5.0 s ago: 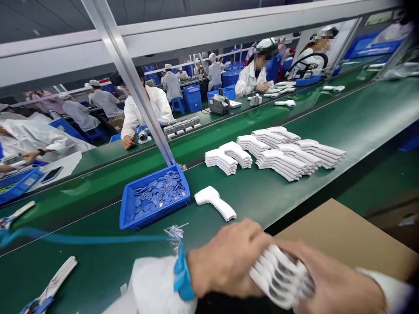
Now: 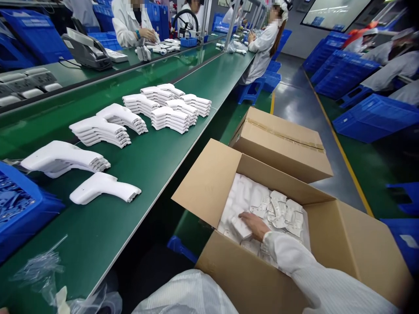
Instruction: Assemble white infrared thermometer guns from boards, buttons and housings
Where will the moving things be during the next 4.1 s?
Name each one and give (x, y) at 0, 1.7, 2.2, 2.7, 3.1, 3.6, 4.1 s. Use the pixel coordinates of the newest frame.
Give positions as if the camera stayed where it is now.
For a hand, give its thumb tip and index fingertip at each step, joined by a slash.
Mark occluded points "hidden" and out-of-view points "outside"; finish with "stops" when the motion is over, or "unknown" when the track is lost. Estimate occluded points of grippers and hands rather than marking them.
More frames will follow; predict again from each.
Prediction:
stack of white housing shells: (240, 229) (132, 154) (112, 150) (110, 156) (108, 160) (106, 165) (106, 165)
right hand: (239, 225)/(237, 218) (160, 165)/(157, 147) (139, 144)/(158, 142) unknown

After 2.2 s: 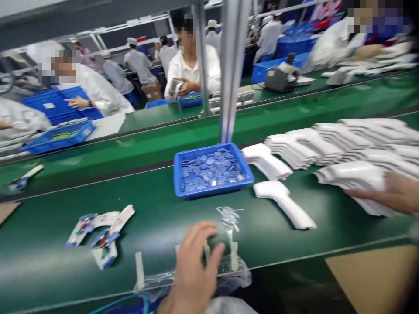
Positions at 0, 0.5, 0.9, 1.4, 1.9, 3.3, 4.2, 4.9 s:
stack of white housing shells: (358, 183) (346, 185) (330, 188) (297, 193) stops
thermometer body with circuit board: (111, 237) (106, 238) (104, 245) (140, 256) (178, 238) (174, 233) (170, 243) (154, 248)
white housing shell: (283, 201) (283, 201) (283, 201) (283, 201) (283, 201) (252, 217) (195, 245) (180, 249)
left hand: (220, 247)/(218, 236) (117, 245)/(106, 244) (143, 246)/(148, 241) (172, 252)/(175, 244) (194, 239)/(197, 236) (184, 218)/(202, 229) (199, 252)/(192, 226) (192, 255)/(191, 248)

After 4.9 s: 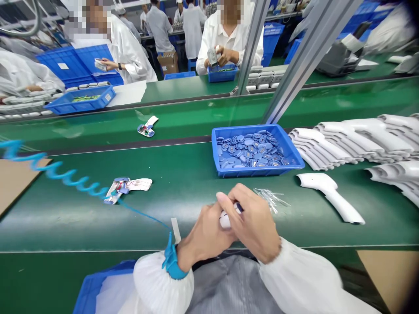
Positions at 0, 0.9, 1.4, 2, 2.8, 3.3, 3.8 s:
thermometer body with circuit board: (230, 214) (213, 199) (194, 188) (208, 173) (239, 195) (239, 202) (231, 217)
white housing shell: (226, 221) (206, 203) (195, 191) (208, 177) (239, 199) (239, 205) (231, 219)
thermometer body with circuit board: (147, 127) (147, 127) (147, 127) (147, 127) (215, 118) (174, 145) (164, 151)
small blue plastic cap: hidden hidden hidden (220, 169) (280, 200) (278, 208) hidden
left hand: (239, 227)/(238, 222) (210, 212)/(204, 208) (195, 193)/(191, 190) (216, 182)/(212, 179) (216, 117)/(211, 121) (169, 150)/(164, 144) (223, 175)/(217, 197)
right hand: (226, 196)/(234, 211) (232, 156)/(229, 168) (220, 147)/(221, 144) (219, 168)/(214, 163) (265, 197)/(260, 191) (266, 209)/(259, 202) (232, 220)/(226, 213)

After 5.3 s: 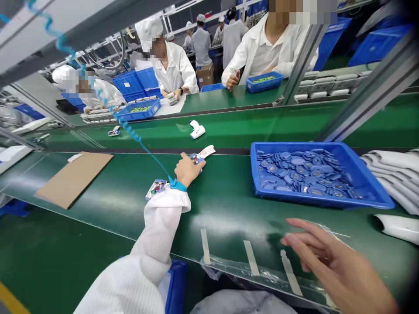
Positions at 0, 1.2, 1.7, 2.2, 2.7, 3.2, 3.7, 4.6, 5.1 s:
white housing shell: (401, 228) outside (305, 253) (292, 258) (288, 257) (259, 247) (264, 243) (270, 236) (238, 212)
thermometer body with circuit board: (199, 158) (273, 229) (275, 237) (292, 243) (299, 249) (265, 250) (266, 245) (269, 237) (239, 208)
left hand: (204, 164)/(190, 158) (268, 222)/(264, 217) (272, 221)/(279, 231) (285, 246)/(278, 232) (262, 246)/(263, 225) (275, 259)/(278, 253) (271, 252)/(268, 239) (278, 247)/(269, 230) (230, 221)/(233, 209)
right hand: (294, 243)/(290, 225) (406, 247)/outside (321, 269)/(330, 253) (282, 263)/(275, 246) (295, 270)/(273, 228) (253, 209)/(268, 238) (258, 207)/(268, 238) (269, 201)/(270, 224) (263, 171)/(265, 168)

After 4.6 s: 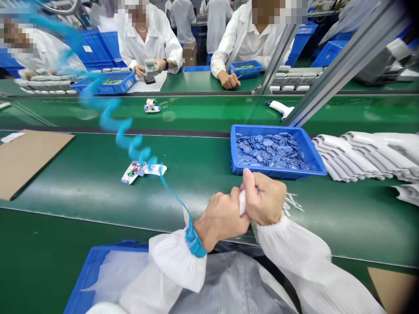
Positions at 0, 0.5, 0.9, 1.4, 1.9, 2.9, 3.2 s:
white housing shell: (242, 202) (217, 186) (193, 180) (189, 103) (195, 129) (255, 203) (252, 212)
thermometer body with circuit board: (242, 201) (217, 182) (193, 178) (189, 102) (195, 126) (256, 201) (252, 208)
small blue plastic cap: hidden hidden hidden hidden (279, 181) (276, 204) (282, 213)
left hand: (247, 211)/(241, 199) (209, 195)/(212, 184) (201, 168)/(197, 173) (195, 108)/(189, 104) (192, 137)/(194, 130) (260, 209)/(255, 206) (237, 191)/(232, 207)
right hand: (244, 172)/(243, 192) (239, 152)/(241, 149) (233, 153)/(236, 154) unknown

